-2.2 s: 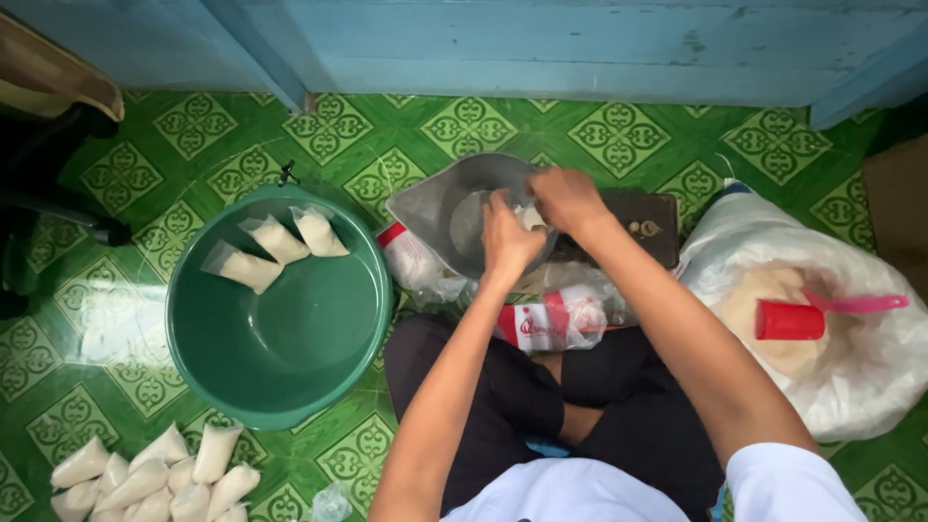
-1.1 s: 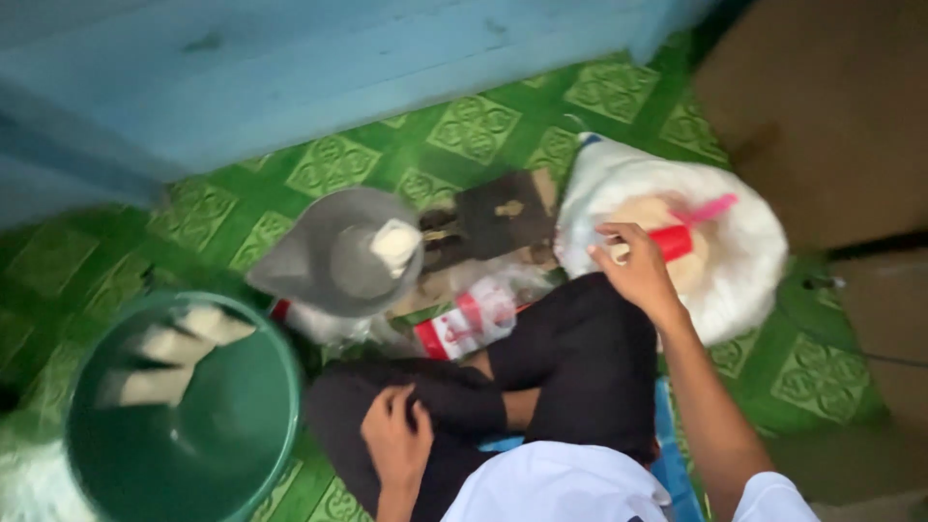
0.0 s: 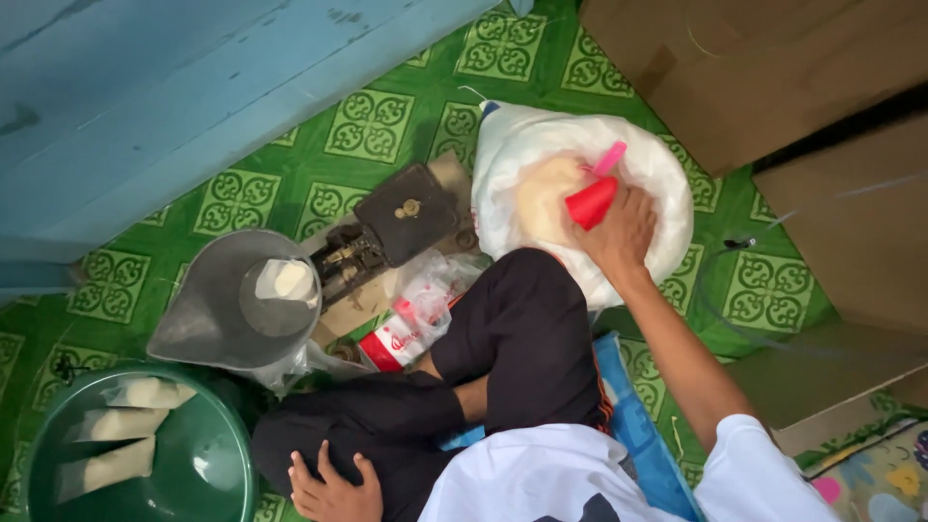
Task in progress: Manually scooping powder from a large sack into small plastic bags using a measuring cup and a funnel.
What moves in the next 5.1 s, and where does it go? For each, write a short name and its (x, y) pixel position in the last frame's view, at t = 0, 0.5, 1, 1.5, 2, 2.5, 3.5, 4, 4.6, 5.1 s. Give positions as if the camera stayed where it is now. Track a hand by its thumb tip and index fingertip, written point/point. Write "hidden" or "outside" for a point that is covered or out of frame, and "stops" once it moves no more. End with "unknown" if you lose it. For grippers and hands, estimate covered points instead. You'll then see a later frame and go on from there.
red plastic measuring cup: (590, 203) (607, 206) (597, 206) (593, 203) (602, 195) (564, 193) (280, 217) (265, 211) (269, 218) (266, 220)
left hand: (357, 458)/(323, 447) (358, 457)/(326, 446) (357, 459)/(323, 448) (356, 459)/(322, 449) (356, 458)/(323, 447) (373, 433)/(322, 432) (406, 395)/(398, 385) (395, 400)/(386, 388) stops
right hand: (565, 208)/(616, 189) (583, 211)/(630, 196) (571, 212)/(620, 203) (570, 209)/(609, 207) (620, 195)/(625, 206) (578, 196)/(581, 199) (216, 272)/(236, 205) (203, 271)/(189, 212) (220, 284)/(200, 222) (219, 290)/(197, 226)

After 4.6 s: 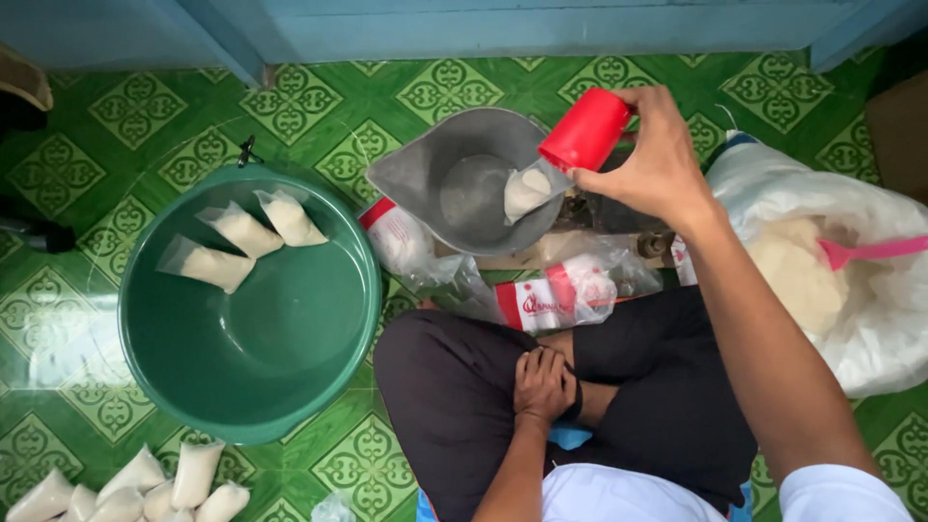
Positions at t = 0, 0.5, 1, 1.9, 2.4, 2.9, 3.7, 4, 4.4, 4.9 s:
red plastic measuring cup: (584, 132) (580, 132) (583, 128) (569, 135) (571, 132) (576, 134) (590, 130) (643, 164) (796, 266) (879, 316)
right hand: (580, 168)/(619, 98) (574, 173)/(615, 100) (572, 167)/(621, 99) (570, 178)/(596, 99) (570, 176)/(602, 97) (574, 176)/(606, 97) (593, 155)/(632, 99) (675, 171)/(674, 142) (814, 279)/(840, 270) (850, 320)/outside

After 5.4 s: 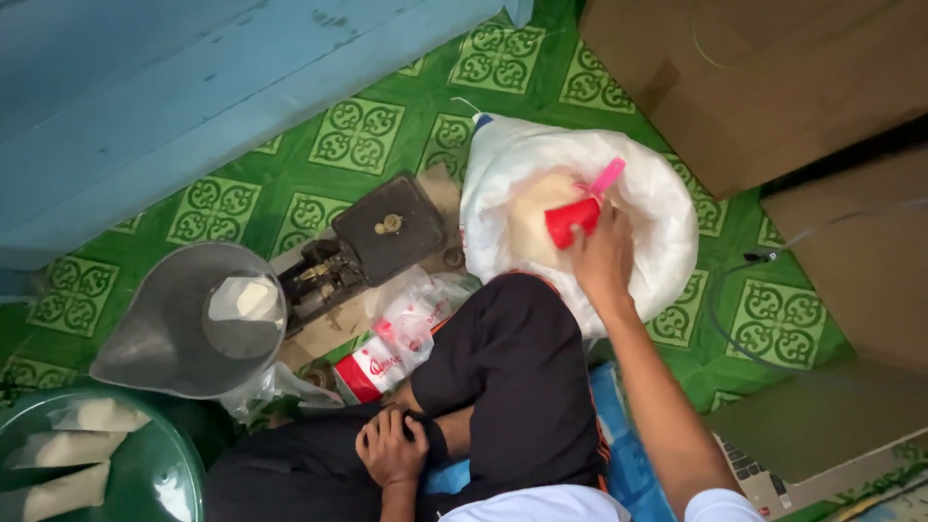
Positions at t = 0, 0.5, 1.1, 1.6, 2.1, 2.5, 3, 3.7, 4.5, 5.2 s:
left hand: (409, 419)/(398, 410) (402, 419)/(392, 417) (334, 416)/(327, 408) (208, 355)/(173, 338) (241, 324)/(220, 309) (207, 332)/(190, 326) (220, 338)/(194, 316) (212, 338)/(185, 315) (215, 338)/(193, 307) (221, 340)/(187, 310)
right hand: (577, 232)/(598, 201) (564, 257)/(593, 213) (376, 353)/(367, 319) (226, 289)/(224, 254) (238, 278)/(239, 264) (223, 285)/(223, 270) (238, 284)/(231, 260) (200, 281)/(206, 271) (227, 287)/(211, 256) (193, 281)/(211, 272)

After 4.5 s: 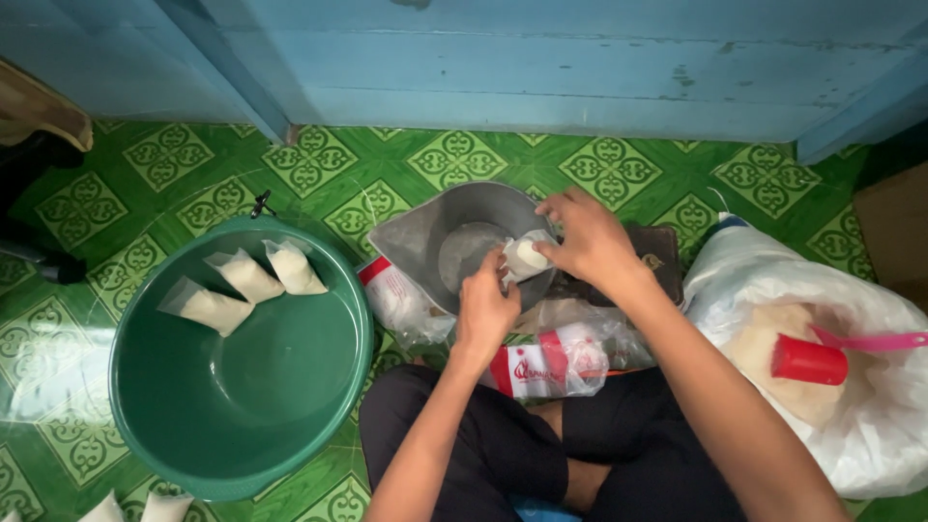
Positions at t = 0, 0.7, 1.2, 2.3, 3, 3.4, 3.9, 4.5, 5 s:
red plastic measuring cup: (809, 361) (809, 361) (809, 361) (826, 393) (819, 385) (843, 396) (824, 395) (827, 377) (717, 291)
left hand: (512, 285)/(502, 247) (524, 291)/(513, 250) (658, 453)/(635, 409) (680, 452)/(682, 430) (682, 452)/(681, 431) (680, 451)/(678, 430) (680, 452)/(677, 430) (676, 455)/(682, 431) (620, 504)/(623, 481)
right hand: (540, 250)/(542, 218) (545, 234)/(553, 234) (597, 316)/(593, 303) (797, 402)/(873, 403) (798, 388)/(862, 398) (830, 396)/(850, 408) (872, 402)/(840, 419) (880, 390)/(855, 393) (761, 304)/(759, 299)

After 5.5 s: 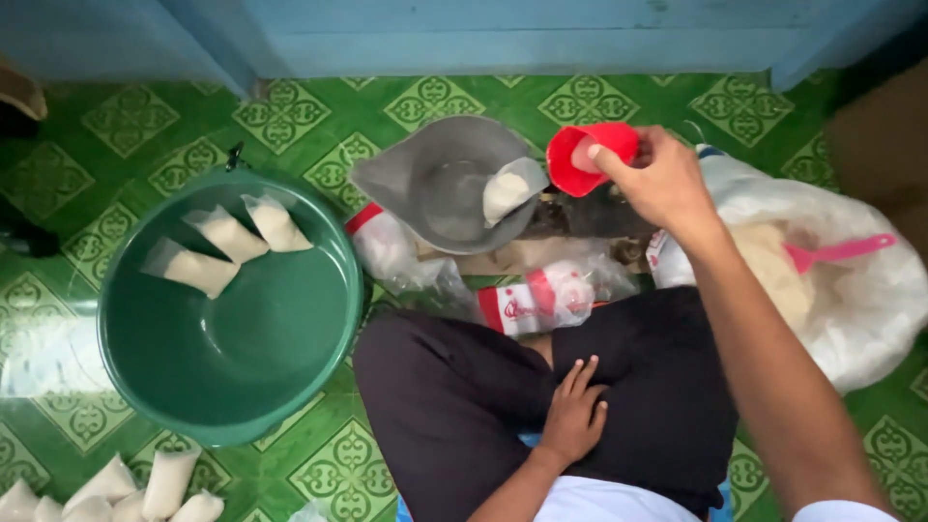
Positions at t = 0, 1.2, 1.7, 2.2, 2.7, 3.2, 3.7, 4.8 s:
red plastic measuring cup: (590, 157) (557, 139) stops
right hand: (601, 154)/(631, 145) (540, 167)/(595, 115) stops

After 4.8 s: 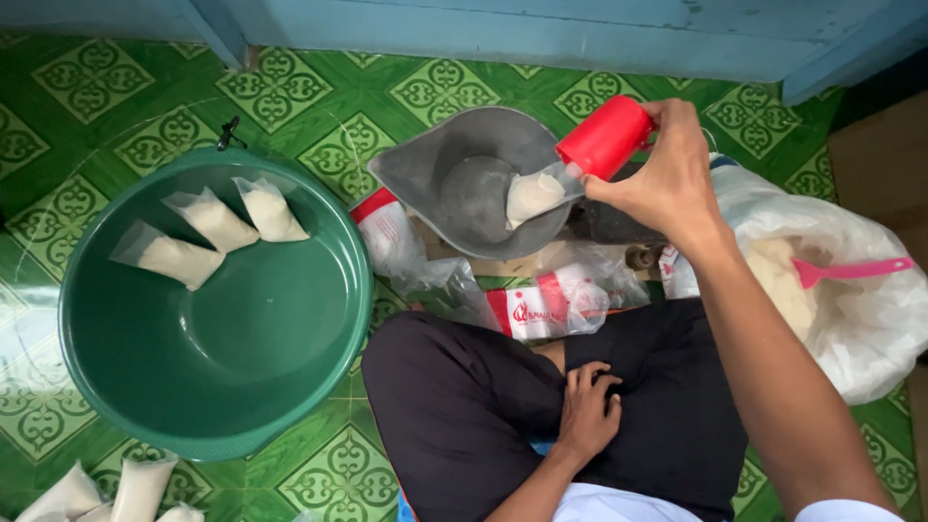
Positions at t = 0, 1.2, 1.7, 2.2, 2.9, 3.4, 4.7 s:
red plastic measuring cup: (605, 138) (599, 139) (592, 141) (594, 141) (597, 140) (599, 139) (632, 147)
right hand: (587, 172)/(648, 114) (591, 177)/(645, 113) (581, 179)/(636, 115) (582, 180)/(637, 112) (584, 178)/(638, 113) (584, 177)/(639, 111) (647, 162)/(671, 131)

